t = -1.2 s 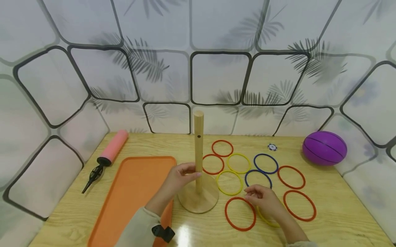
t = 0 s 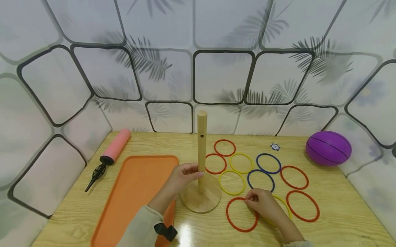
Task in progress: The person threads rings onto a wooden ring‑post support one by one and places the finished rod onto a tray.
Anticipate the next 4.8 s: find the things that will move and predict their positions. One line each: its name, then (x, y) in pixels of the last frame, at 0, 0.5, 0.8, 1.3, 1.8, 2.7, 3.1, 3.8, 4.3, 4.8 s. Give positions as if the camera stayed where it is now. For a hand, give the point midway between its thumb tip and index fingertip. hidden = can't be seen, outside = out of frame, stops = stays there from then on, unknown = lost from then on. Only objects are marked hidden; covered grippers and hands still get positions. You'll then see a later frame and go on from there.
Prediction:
red plastic ring: (242, 215) (244, 211) (247, 209) (257, 185) (266, 152) (231, 115) (215, 122) (206, 155) (207, 173) (206, 187)
left hand: (204, 170) (201, 172) (193, 178) (190, 186) stops
right hand: (244, 201) (247, 197) (250, 195) (262, 172) (270, 139) (240, 102) (224, 110) (214, 142) (214, 161) (213, 175)

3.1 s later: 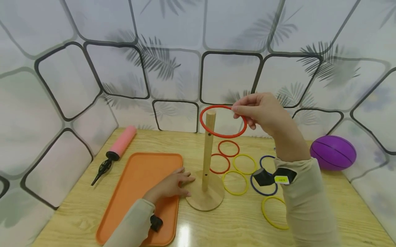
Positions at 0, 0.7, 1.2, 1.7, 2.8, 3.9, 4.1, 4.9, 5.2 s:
red plastic ring: (223, 121) (213, 154) (213, 172) (210, 186) (206, 191) stops
right hand: (232, 110) (220, 141) (219, 160) (217, 174) (217, 179) (248, 185) (261, 189) (289, 195) (286, 197)

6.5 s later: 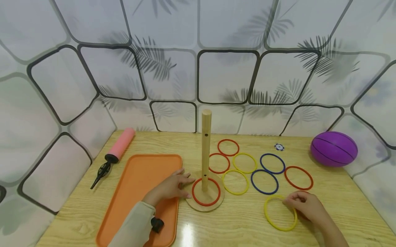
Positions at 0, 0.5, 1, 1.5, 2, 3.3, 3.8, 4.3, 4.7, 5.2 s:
yellow plastic ring: (280, 213) (281, 208) (278, 199) (269, 184) (262, 167) (229, 116) (214, 123) (210, 142) (210, 152) (211, 165)
right hand: (285, 200) (287, 195) (288, 187) (281, 172) (275, 155) (247, 103) (229, 111) (222, 131) (221, 142) (221, 154)

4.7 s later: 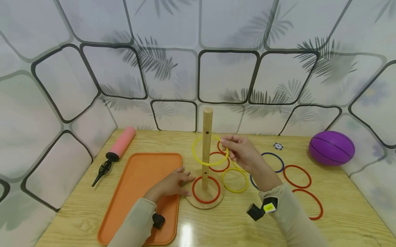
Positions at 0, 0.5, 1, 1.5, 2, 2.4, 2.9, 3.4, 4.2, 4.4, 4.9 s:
yellow plastic ring: (210, 150) (211, 163) (211, 172) (209, 181) (209, 187) stops
right hand: (221, 141) (221, 152) (220, 163) (216, 170) (216, 175) (220, 177) (225, 176) (234, 174) (270, 178) (284, 182) (307, 190)

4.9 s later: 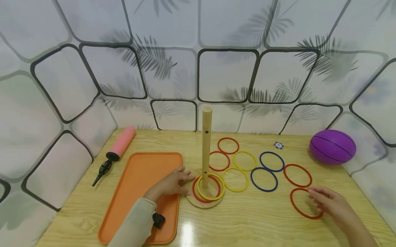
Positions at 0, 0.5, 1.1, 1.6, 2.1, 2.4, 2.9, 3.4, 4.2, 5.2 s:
red plastic ring: (307, 203) (307, 203) (305, 204) (306, 205) (306, 206) (300, 201) (291, 188) (281, 180) (270, 154) (240, 117)
right hand: (307, 190) (317, 197) (312, 200) unknown

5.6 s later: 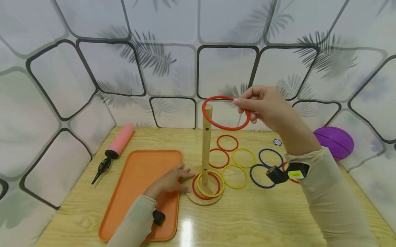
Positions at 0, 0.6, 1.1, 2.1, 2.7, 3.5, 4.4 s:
red plastic ring: (226, 113) (213, 131) (210, 153) (206, 184) stops
right hand: (236, 103) (222, 120) (217, 143) (214, 174) (217, 174) (237, 172) (280, 175)

